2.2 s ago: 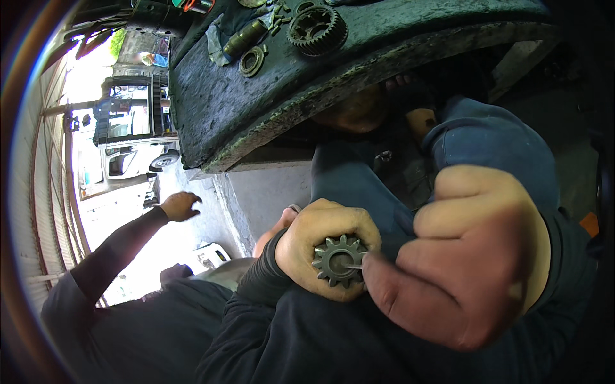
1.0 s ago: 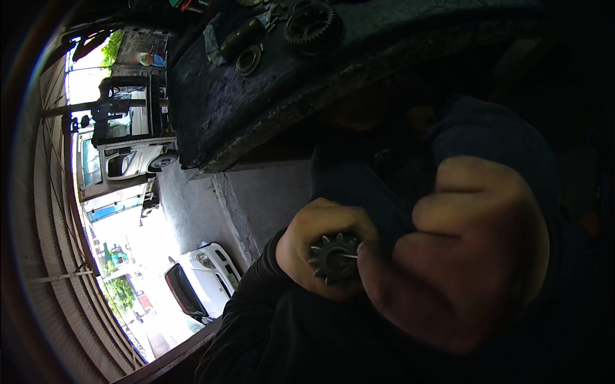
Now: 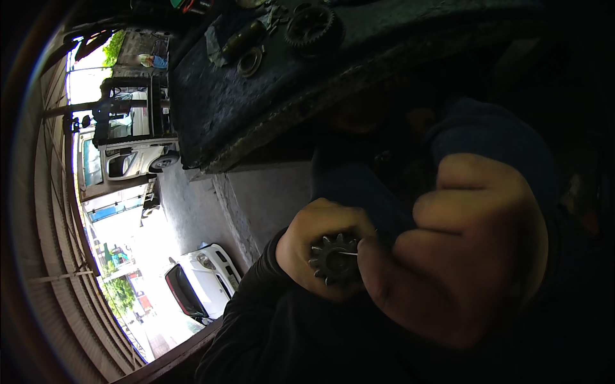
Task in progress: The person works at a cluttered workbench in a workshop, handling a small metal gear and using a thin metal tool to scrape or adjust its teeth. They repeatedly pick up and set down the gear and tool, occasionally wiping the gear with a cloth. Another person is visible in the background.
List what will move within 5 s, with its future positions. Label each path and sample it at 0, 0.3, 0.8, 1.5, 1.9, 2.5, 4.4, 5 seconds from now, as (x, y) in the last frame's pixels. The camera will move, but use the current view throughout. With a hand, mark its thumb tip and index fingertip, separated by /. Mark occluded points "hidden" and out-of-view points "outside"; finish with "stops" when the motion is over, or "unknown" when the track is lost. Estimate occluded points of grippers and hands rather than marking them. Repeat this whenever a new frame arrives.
thin metal pick tool: (351, 253) (352, 266) (355, 260) (350, 251) (354, 251) (351, 254) stops

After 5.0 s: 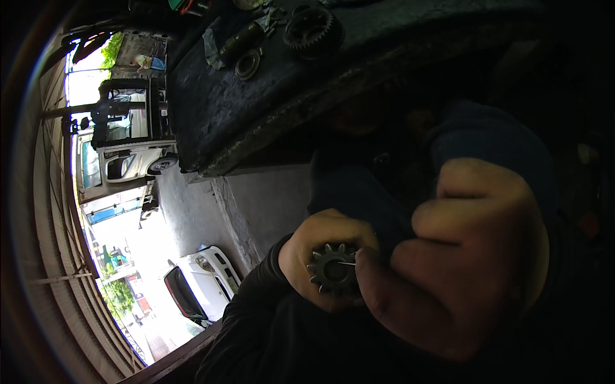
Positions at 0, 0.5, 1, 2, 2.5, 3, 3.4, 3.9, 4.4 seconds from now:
small metal gear: (333, 269) (333, 276) (340, 277) (336, 252) (326, 242) (324, 240) (326, 242) (327, 245) (333, 252)
thin metal pick tool: (350, 263) (347, 280) (355, 271) (360, 253) hidden hidden hidden (347, 256) (353, 259)
left hand: (366, 297)/(369, 269) (357, 307)/(369, 277) (362, 303)/(372, 273) (367, 271)/(359, 238) (363, 260)/(352, 228) (361, 251)/(348, 224) (363, 251)/(348, 221) (366, 256)/(351, 224) (371, 271)/(361, 235)
right hand: (389, 256)/(375, 270) (390, 265)/(376, 279) (398, 262)/(384, 274) (392, 267)/(415, 268) (383, 254)/(410, 253) (367, 247)/(410, 253) (378, 248)/(422, 260) (381, 255)/(428, 264) (392, 259)/(418, 263)

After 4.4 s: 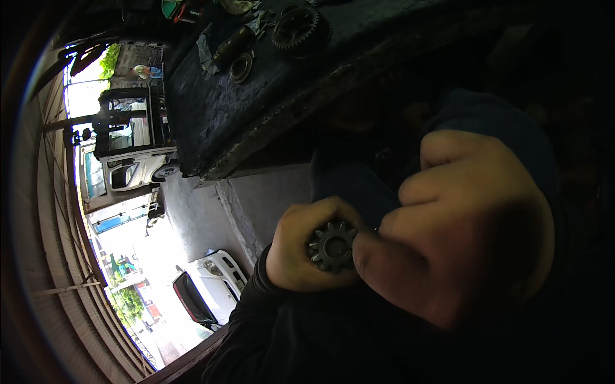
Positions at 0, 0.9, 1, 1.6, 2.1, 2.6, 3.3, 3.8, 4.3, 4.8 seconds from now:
small metal gear: (332, 247) (331, 248) (331, 248) (332, 250) (331, 249) (331, 251) (330, 247) (330, 249) (330, 246) (310, 201)
thin metal pick tool: (348, 252) (344, 239) (345, 255) (346, 256) (347, 243) (345, 247) (342, 238) (343, 258) (347, 242) (428, 191)
left hand: (371, 265)/(359, 229) (369, 272)/(359, 232) (368, 272)/(359, 233) (370, 274)/(360, 234) (370, 274)/(362, 236) (368, 273)/(360, 237) (366, 273)/(359, 236) (370, 272)/(361, 234) (368, 272)/(361, 235) (339, 219)/(317, 186)
right hand: (387, 250)/(414, 253) (379, 256)/(406, 260) (384, 260)/(413, 265) (388, 252)/(410, 258) (387, 255)/(403, 262) (384, 252)/(395, 258) (380, 255)/(399, 264) (380, 256)/(400, 268) (386, 250)/(404, 261) (470, 202)/(455, 180)

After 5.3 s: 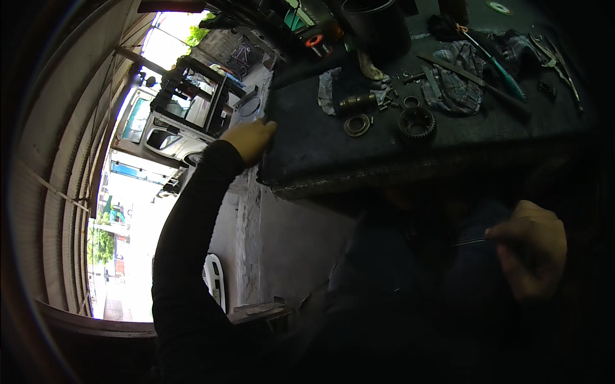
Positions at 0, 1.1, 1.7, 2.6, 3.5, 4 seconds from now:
small metal gear: hidden (277, 143) (374, 310) (379, 314) (370, 304) (368, 308)
thin metal pick tool: (473, 241) (465, 237) (426, 321) (410, 316) (406, 301) (400, 306)
left hand: (257, 146)/(265, 133) (272, 155)/(271, 125) (335, 334)/(398, 299) (380, 344)/(403, 318) (369, 338)/(394, 314) (369, 342)/(399, 317)
right hand: (500, 253)/(490, 237) (492, 257)/(483, 231) (448, 313)/(451, 314) (431, 309)/(431, 310) (424, 298)/(431, 304) (425, 303)/(433, 308)

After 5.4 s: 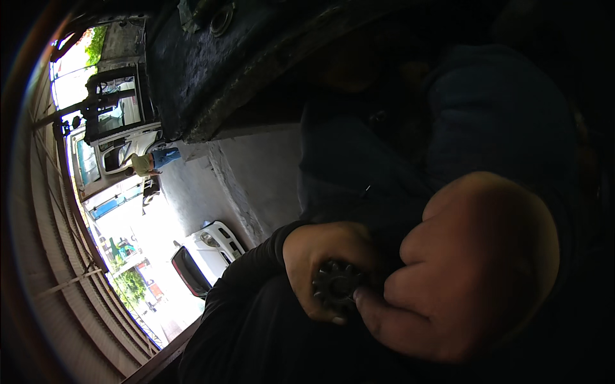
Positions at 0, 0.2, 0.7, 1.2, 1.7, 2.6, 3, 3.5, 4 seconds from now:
right hand: (388, 270)/(376, 279) (380, 276)/(371, 282) (388, 300)/(376, 301) (390, 298)/(374, 298) (382, 280)/(367, 279) (370, 296)/(350, 291) (383, 302)/(367, 291) (379, 291)/(381, 283) (396, 285)/(402, 283)

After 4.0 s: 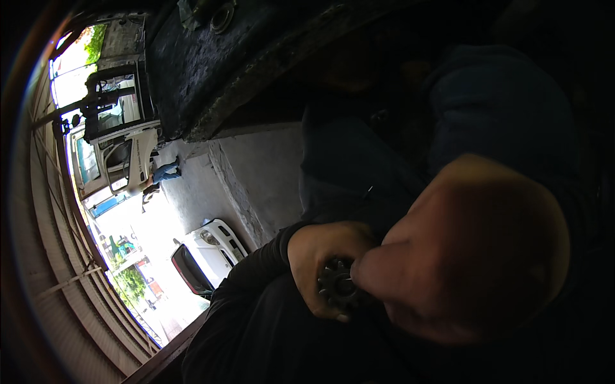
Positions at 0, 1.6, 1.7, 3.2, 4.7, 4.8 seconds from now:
right hand: (400, 289)/(406, 287) (388, 282)/(386, 276) (387, 282)/(384, 276) (383, 287)/(386, 279) (395, 277)/(389, 270) (395, 278)/(390, 271)

